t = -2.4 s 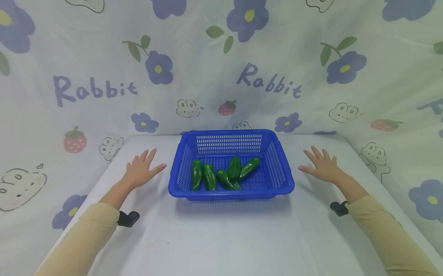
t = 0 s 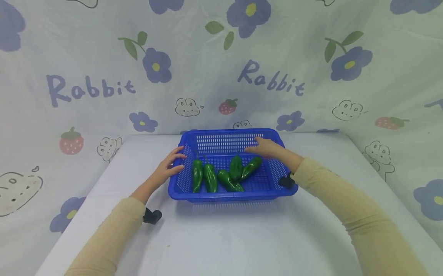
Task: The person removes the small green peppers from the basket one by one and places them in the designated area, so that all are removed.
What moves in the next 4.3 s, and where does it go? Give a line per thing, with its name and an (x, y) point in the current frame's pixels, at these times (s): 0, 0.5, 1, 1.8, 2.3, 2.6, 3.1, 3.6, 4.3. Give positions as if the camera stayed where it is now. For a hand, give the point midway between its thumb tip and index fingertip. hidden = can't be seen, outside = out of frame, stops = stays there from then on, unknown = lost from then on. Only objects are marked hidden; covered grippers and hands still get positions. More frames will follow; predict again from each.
small green pepper: (251, 168) (249, 170) (245, 172) (251, 174) (255, 174) (255, 170) (252, 163) (255, 154) (273, 140)
right hand: (244, 144) (243, 156) (240, 160) (241, 161) (242, 162) (242, 160) (240, 152) (245, 141) (266, 126)

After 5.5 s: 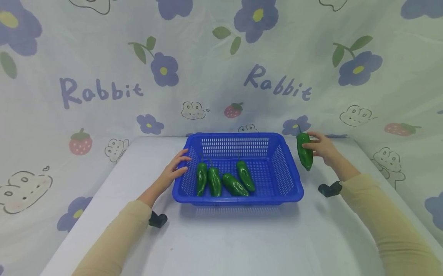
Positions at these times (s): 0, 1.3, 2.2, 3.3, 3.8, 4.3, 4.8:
small green pepper: (305, 151) (304, 167) stops
right hand: (300, 138) (301, 157) (303, 152) (287, 137) (268, 136) (251, 142) (242, 144)

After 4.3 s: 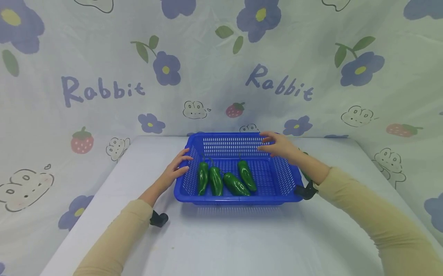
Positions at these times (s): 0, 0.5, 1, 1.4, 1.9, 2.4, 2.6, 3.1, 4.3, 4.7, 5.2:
small green pepper: (246, 176) (246, 176) (246, 176) (246, 176) (247, 175) (247, 176) (246, 176) (246, 174) (250, 155) (257, 146) (271, 141)
right hand: (253, 141) (244, 143) (238, 152) (237, 157) (235, 165) (235, 168) (234, 169) (234, 166) (242, 145) (249, 135) (264, 130)

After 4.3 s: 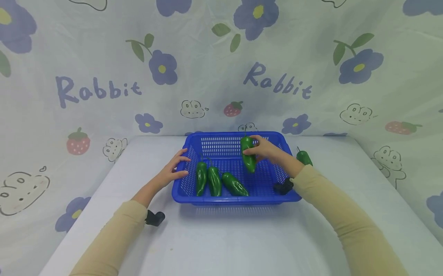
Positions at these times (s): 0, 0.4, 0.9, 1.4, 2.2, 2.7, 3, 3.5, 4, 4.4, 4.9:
small green pepper: (248, 155) (255, 145) (270, 140) (287, 142) (310, 149) (318, 154) (320, 158) (320, 162) (320, 166) stops
right hand: (240, 144) (248, 135) (262, 130) (281, 131) (303, 139) (314, 146) (316, 151) (316, 154) (315, 158) stops

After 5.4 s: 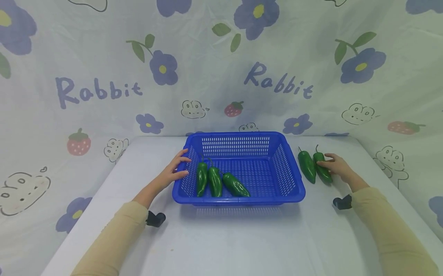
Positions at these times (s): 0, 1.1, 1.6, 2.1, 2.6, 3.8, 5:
right hand: (317, 159) (316, 156) (317, 147) (310, 138) (289, 133) (248, 140) (223, 160)

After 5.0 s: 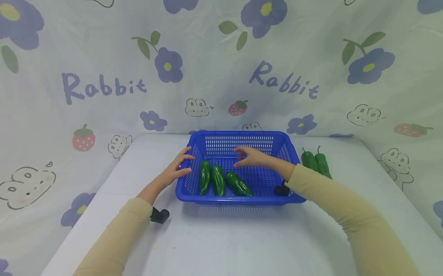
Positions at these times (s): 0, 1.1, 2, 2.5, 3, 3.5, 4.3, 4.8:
small green pepper: (238, 184) (238, 185) (239, 185) (240, 180) (241, 169) (246, 160) (257, 151) (270, 149)
right hand: (226, 159) (222, 179) (223, 179) (225, 171) (229, 158) (237, 147) (250, 136) (264, 133)

